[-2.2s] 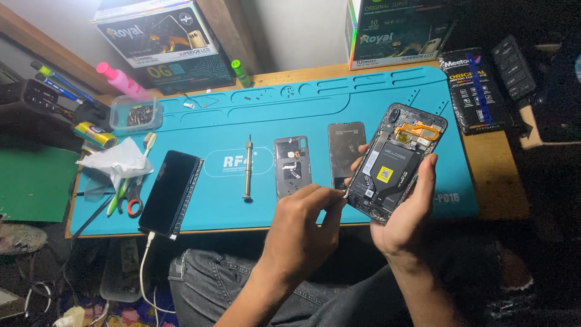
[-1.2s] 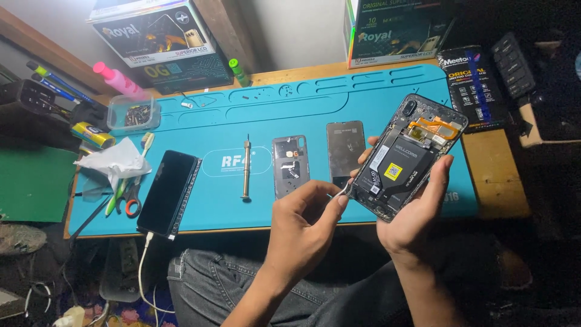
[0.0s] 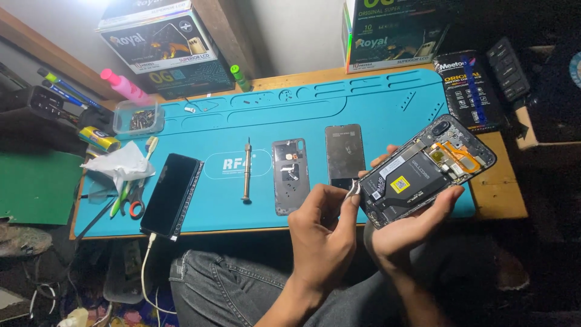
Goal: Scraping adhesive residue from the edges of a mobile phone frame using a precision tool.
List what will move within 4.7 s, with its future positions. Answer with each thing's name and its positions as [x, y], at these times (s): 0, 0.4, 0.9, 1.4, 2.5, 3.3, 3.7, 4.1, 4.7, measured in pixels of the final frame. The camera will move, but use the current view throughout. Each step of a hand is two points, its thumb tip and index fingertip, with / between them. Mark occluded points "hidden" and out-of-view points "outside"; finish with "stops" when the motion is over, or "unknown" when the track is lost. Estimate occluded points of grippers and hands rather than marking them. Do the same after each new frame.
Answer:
opened phone frame with battery: [425, 172] [429, 171] [428, 169] [423, 168] [418, 166] [412, 165] [394, 161] [381, 162] [380, 163]
curved metal tweezers: [349, 195] [349, 196] [349, 196] [345, 195] [342, 199] [336, 200] [336, 205] [330, 209] hidden
left hand: [355, 196]/[352, 207] [356, 197]/[353, 207] [357, 195]/[350, 209] [353, 196]/[342, 208] [346, 199]/[338, 213] [348, 198]/[349, 200] [345, 205]/[348, 203] [342, 211]/[346, 207] [338, 211]/[341, 210]
right hand: [457, 192]/[410, 149] [463, 191]/[413, 148] [463, 189]/[415, 144] [462, 186]/[410, 144] [458, 179]/[407, 141] [451, 170]/[399, 142] [432, 147]/[374, 137] [412, 144]/[356, 144] [415, 146]/[361, 143]

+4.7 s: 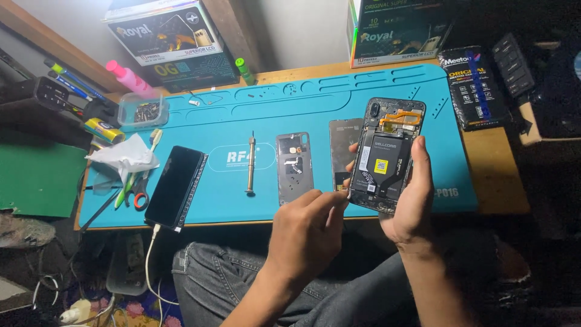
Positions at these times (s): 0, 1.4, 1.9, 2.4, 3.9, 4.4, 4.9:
opened phone frame with battery: [386, 155] [389, 157] [394, 157] [396, 158] [410, 156] [432, 167] [417, 158]
curved metal tweezers: hidden [341, 195] [329, 198] [328, 186] [347, 197] [357, 193] [353, 195]
left hand: [343, 203]/[346, 201] [344, 201]/[345, 194] [338, 198]/[337, 214] [351, 191]/[345, 193] [353, 198]/[357, 197] [362, 198]/[364, 189] [358, 197]/[357, 197]
right hand: [421, 139]/[367, 136] [425, 140]/[374, 130] [432, 148]/[374, 136] [436, 152]/[370, 145] [453, 151]/[390, 132] [469, 187]/[411, 147] [460, 158]/[399, 133]

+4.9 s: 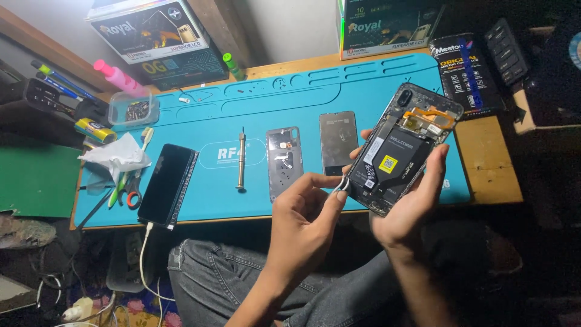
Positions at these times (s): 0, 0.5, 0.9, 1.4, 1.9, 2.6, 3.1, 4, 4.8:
opened phone frame with battery: [402, 150] [370, 141] [336, 105] [327, 102] [336, 104] [344, 105] [354, 107] [368, 111] [399, 128]
curved metal tweezers: [339, 189] [326, 187] [311, 164] [306, 154] [309, 157] [307, 156] [309, 154] [313, 154] [323, 157]
left hand: [343, 191]/[344, 191] [333, 190]/[336, 190] [318, 165]/[318, 167] [310, 157]/[314, 157] [312, 159]/[317, 151] [313, 161]/[315, 153] [315, 158]/[318, 148] [316, 156]/[316, 157] [330, 157]/[329, 150]
right hand: [444, 149]/[385, 125] [403, 118]/[346, 119] [360, 75]/[310, 94] [346, 79]/[304, 93] [356, 80]/[316, 93] [371, 86]/[325, 90] [381, 101]/[334, 91] [397, 112]/[348, 92] [419, 158]/[381, 110]

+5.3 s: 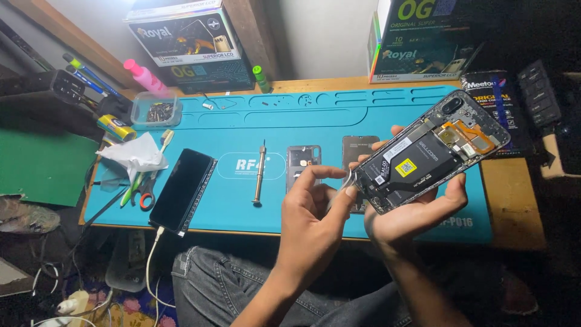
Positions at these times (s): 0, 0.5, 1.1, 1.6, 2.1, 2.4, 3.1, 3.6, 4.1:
opened phone frame with battery: [427, 153] [423, 149] [436, 145] [401, 168] [408, 169] [419, 149] [448, 152] stops
curved metal tweezers: [345, 184] [339, 185] [259, 162] [235, 170] stops
thin flat metal scraper: [106, 206] [106, 206] [106, 206] [106, 206] [98, 204] [154, 198] [362, 178] stops
left hand: [352, 187]/[347, 179] [341, 189]/[343, 177] [262, 167]/[263, 150] [173, 169]/[176, 164] [100, 211]/[99, 209] [158, 210]/[160, 200] [359, 188]/[357, 188] [359, 187]/[358, 188] [352, 191]/[353, 197]
right hand: [460, 176]/[411, 129] [460, 170]/[406, 125] [469, 164]/[422, 121] [417, 154]/[405, 133] [411, 159]/[405, 147] [448, 166]/[414, 123] [479, 175]/[429, 129] stops

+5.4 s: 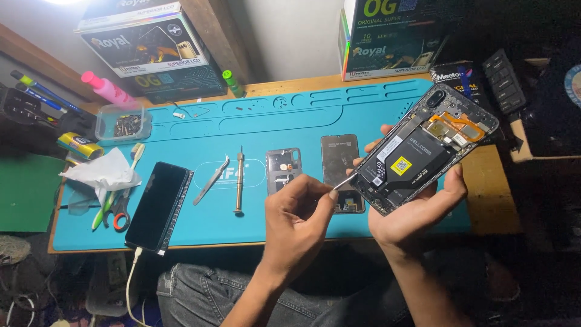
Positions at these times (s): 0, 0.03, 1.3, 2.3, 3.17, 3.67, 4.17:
thin flat metal scraper: [338, 186] [338, 186] [332, 188] [335, 184] [333, 187] [340, 184] [271, 188]
left hand: [334, 191]/[334, 206] [334, 191]/[333, 206] [333, 192]/[334, 187] [330, 191]/[336, 197] [332, 193]/[338, 196] [338, 188]/[342, 193] [273, 197]/[283, 197]
right hand: [456, 167]/[406, 122] [455, 166]/[406, 123] [458, 170]/[401, 127] [457, 167]/[406, 124] [456, 174]/[401, 130] [447, 173]/[393, 132] [450, 164]/[404, 124]

